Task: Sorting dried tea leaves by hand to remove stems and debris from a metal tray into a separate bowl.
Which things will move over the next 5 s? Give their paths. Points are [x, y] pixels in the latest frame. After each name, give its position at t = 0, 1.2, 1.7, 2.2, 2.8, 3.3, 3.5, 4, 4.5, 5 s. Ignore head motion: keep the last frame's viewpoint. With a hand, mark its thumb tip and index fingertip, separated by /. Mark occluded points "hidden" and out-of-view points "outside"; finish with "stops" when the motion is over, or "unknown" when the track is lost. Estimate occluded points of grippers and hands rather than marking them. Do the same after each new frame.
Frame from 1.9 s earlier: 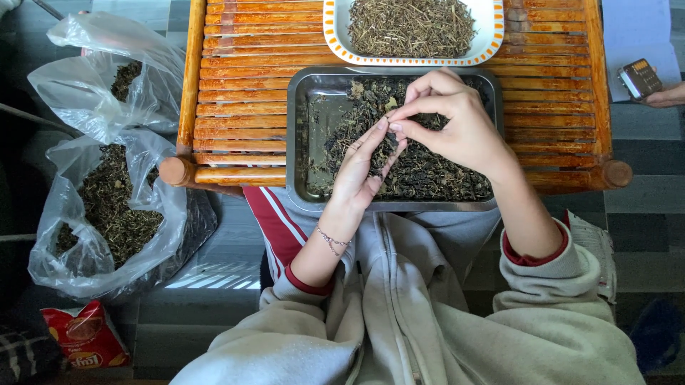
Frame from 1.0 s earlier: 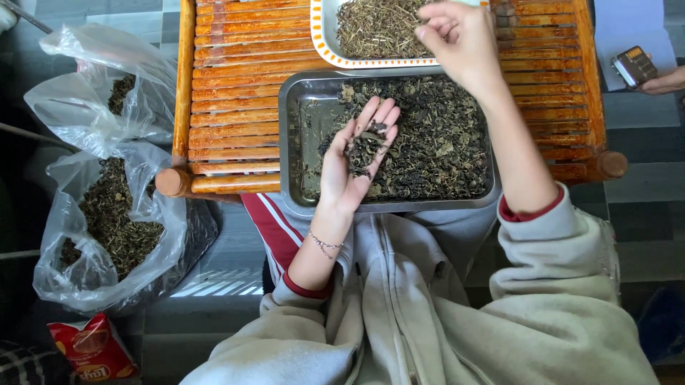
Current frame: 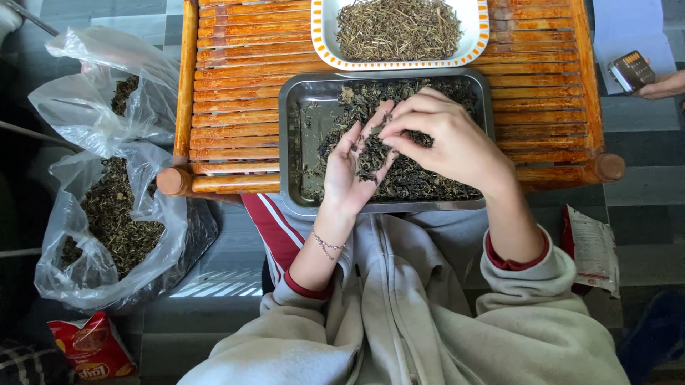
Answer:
handful of dried tea leaves: [371, 156] [373, 152] [377, 155] [377, 154] [362, 143] [363, 145] [368, 151] [368, 150] [362, 147] [361, 154]
left hand: [356, 123]/[385, 106] [367, 131]/[387, 117] [368, 130]/[384, 122] [374, 126]/[385, 113] [354, 116]/[379, 94] [351, 117]/[377, 97] [359, 120]/[386, 114] [360, 121]/[383, 115] [354, 124]/[383, 101] [348, 154]/[376, 112]
right hand: [387, 140]/[382, 134] [398, 117]/[392, 117] [395, 118]/[394, 121] [392, 120]/[394, 120] [412, 33]/[407, 33] [385, 117]/[381, 111] [382, 111]/[380, 107] [384, 118]/[386, 114] [406, 36]/[403, 41] [370, 146]/[366, 141]

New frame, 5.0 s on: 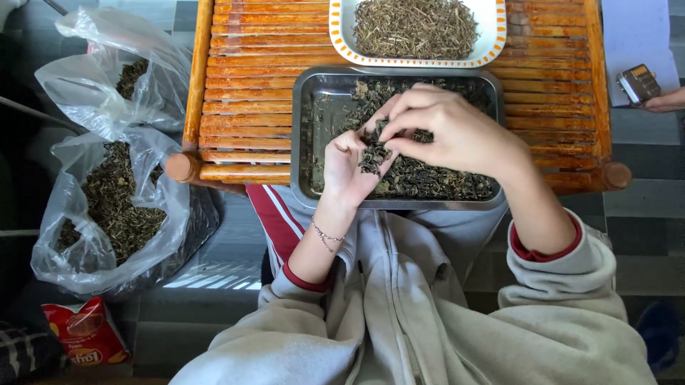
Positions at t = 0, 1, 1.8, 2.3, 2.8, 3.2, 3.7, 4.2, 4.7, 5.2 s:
handful of dried tea leaves: [374, 152] [375, 149] [372, 149] [375, 144] [366, 144] [362, 140] [363, 131] [370, 135] [376, 135] [377, 133]
left hand: [361, 152]/[390, 111] [377, 138]/[392, 103] [376, 131]/[381, 103] [374, 129]/[384, 97] [361, 136]/[366, 106] [360, 131]/[363, 101] [348, 107]/[362, 92] [357, 117]/[371, 95] [354, 108]/[386, 85] [363, 110]/[389, 85]
right hand: [387, 144]/[383, 139] [400, 124]/[395, 116] [425, 60]/[425, 42] [390, 177]/[392, 166] [387, 168]/[387, 157] [383, 164]/[382, 160] [380, 155]/[386, 130] [383, 145]/[380, 135] [405, 142]/[400, 132] [395, 144]/[392, 136]

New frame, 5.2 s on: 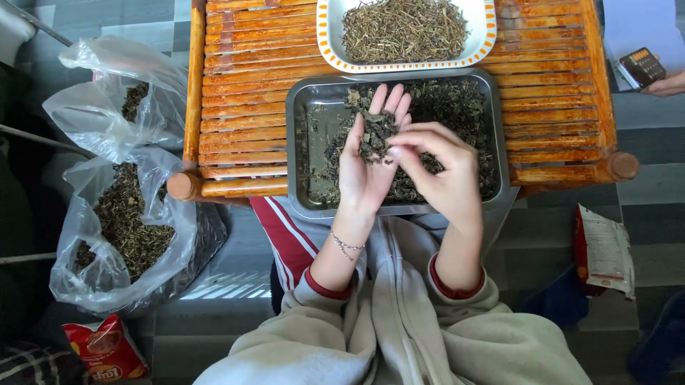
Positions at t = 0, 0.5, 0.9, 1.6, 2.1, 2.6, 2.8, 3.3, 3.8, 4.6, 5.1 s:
handful of dried tea leaves: [377, 136] [379, 139] [377, 140] [376, 144] [375, 145] [372, 144] [372, 143] [383, 151] [383, 152] [366, 148] [366, 149]
thin tea stem: hidden hidden hidden [407, 143] [422, 21] hidden hidden hidden hidden hidden hidden
left hand: [360, 114]/[385, 87] [360, 118]/[391, 89] [358, 118]/[389, 89] [361, 119]/[392, 93] [359, 121]/[392, 92] [358, 117]/[393, 95] [358, 117]/[393, 96] [369, 127]/[398, 118] [373, 124]/[399, 121] [353, 126]/[380, 116] [358, 127]/[392, 106]
right hand: [393, 146]/[389, 138] [404, 150]/[404, 139] [401, 152]/[405, 142] [419, 144]/[420, 141] [438, 20]/[436, 22] [402, 156]/[398, 142] [401, 159]/[399, 143] [407, 166]/[412, 157] [407, 169]/[414, 163] [405, 163]/[410, 160] [413, 148]/[424, 153]

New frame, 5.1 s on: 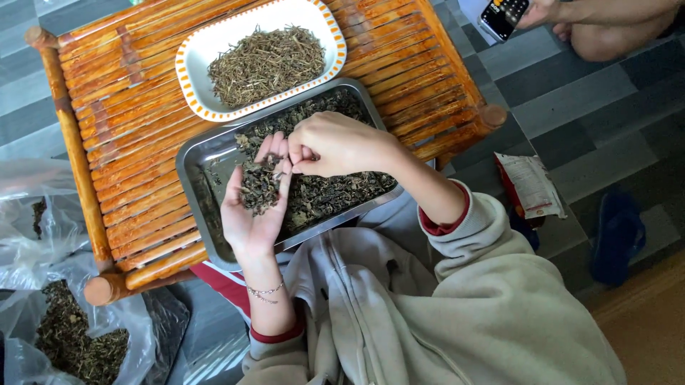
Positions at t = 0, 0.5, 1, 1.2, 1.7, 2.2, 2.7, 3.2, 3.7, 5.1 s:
handful of dried tea leaves: [259, 186] [254, 187] [257, 188] [258, 188] [260, 185] [268, 188] [267, 187] [266, 186] [259, 176] [265, 171]
left hand: [242, 170]/[267, 138] [238, 171]/[262, 140] [241, 170]/[261, 139] [244, 169]/[261, 140] [243, 167]/[256, 140] [253, 172]/[261, 143] [254, 174]/[264, 147] [250, 172]/[261, 145] [238, 170]/[250, 147] [257, 172]/[253, 147]
right hand: [298, 171]/[309, 172] [293, 162]/[301, 165] [287, 94]/[286, 105] [271, 64]/[296, 75] [275, 88]/[272, 105] [283, 209]/[283, 196] [280, 202]/[276, 192] [273, 205]/[260, 187] [273, 186]/[262, 173] [269, 186]/[260, 178]

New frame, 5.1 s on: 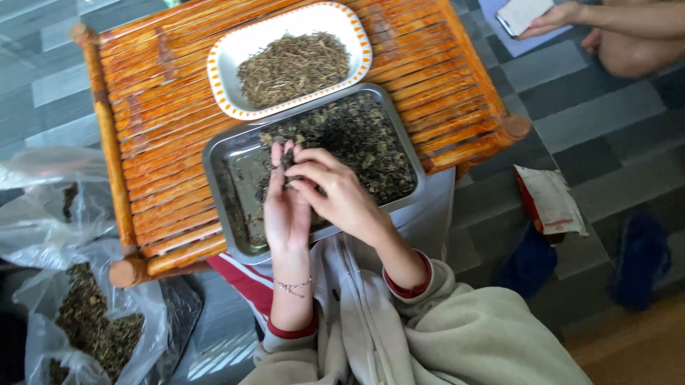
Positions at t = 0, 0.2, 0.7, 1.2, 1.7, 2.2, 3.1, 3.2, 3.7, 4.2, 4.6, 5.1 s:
left hand: [281, 168]/[278, 145] [283, 169]/[275, 147] [284, 167]/[279, 144] [287, 171]/[276, 142] [273, 166]/[288, 139] [272, 167]/[288, 137] [270, 166]/[290, 136] [268, 166]/[288, 135] [268, 165]/[289, 135] [269, 161]/[291, 135] [276, 157]/[298, 135] [277, 155]/[300, 135]
right hand: [294, 182]/[286, 173] [301, 177]/[291, 169] [306, 171]/[295, 165] [314, 163]/[305, 155] [311, 161]/[302, 157] [302, 166]/[289, 162] [297, 179]/[290, 175] [296, 181]/[289, 177] [292, 183]/[283, 175] [294, 180]/[287, 171] [301, 179]/[296, 174] [300, 179]/[293, 172]

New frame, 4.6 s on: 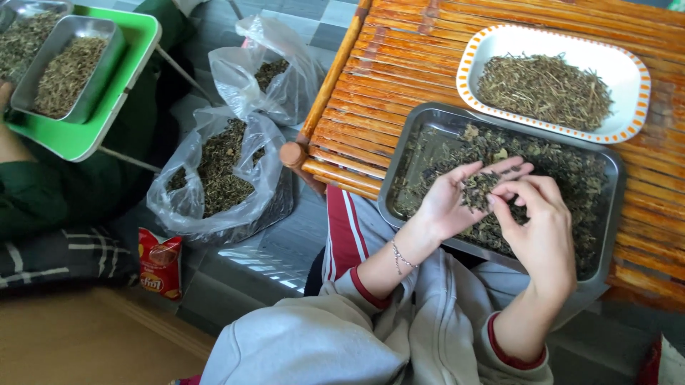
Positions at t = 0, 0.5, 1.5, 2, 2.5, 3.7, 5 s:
left hand: [482, 163]/[520, 161] [484, 162]/[520, 161] [483, 174]/[521, 167] [489, 170]/[515, 154] [511, 195]/[520, 188] [509, 192]/[513, 182] [504, 196]/[505, 194]
right hand: [495, 199]/[496, 192] [495, 198]/[495, 188] [498, 208]/[504, 202] [519, 198]/[522, 195] [514, 201]/[518, 195] [516, 191]/[517, 189] [523, 203]/[524, 201]

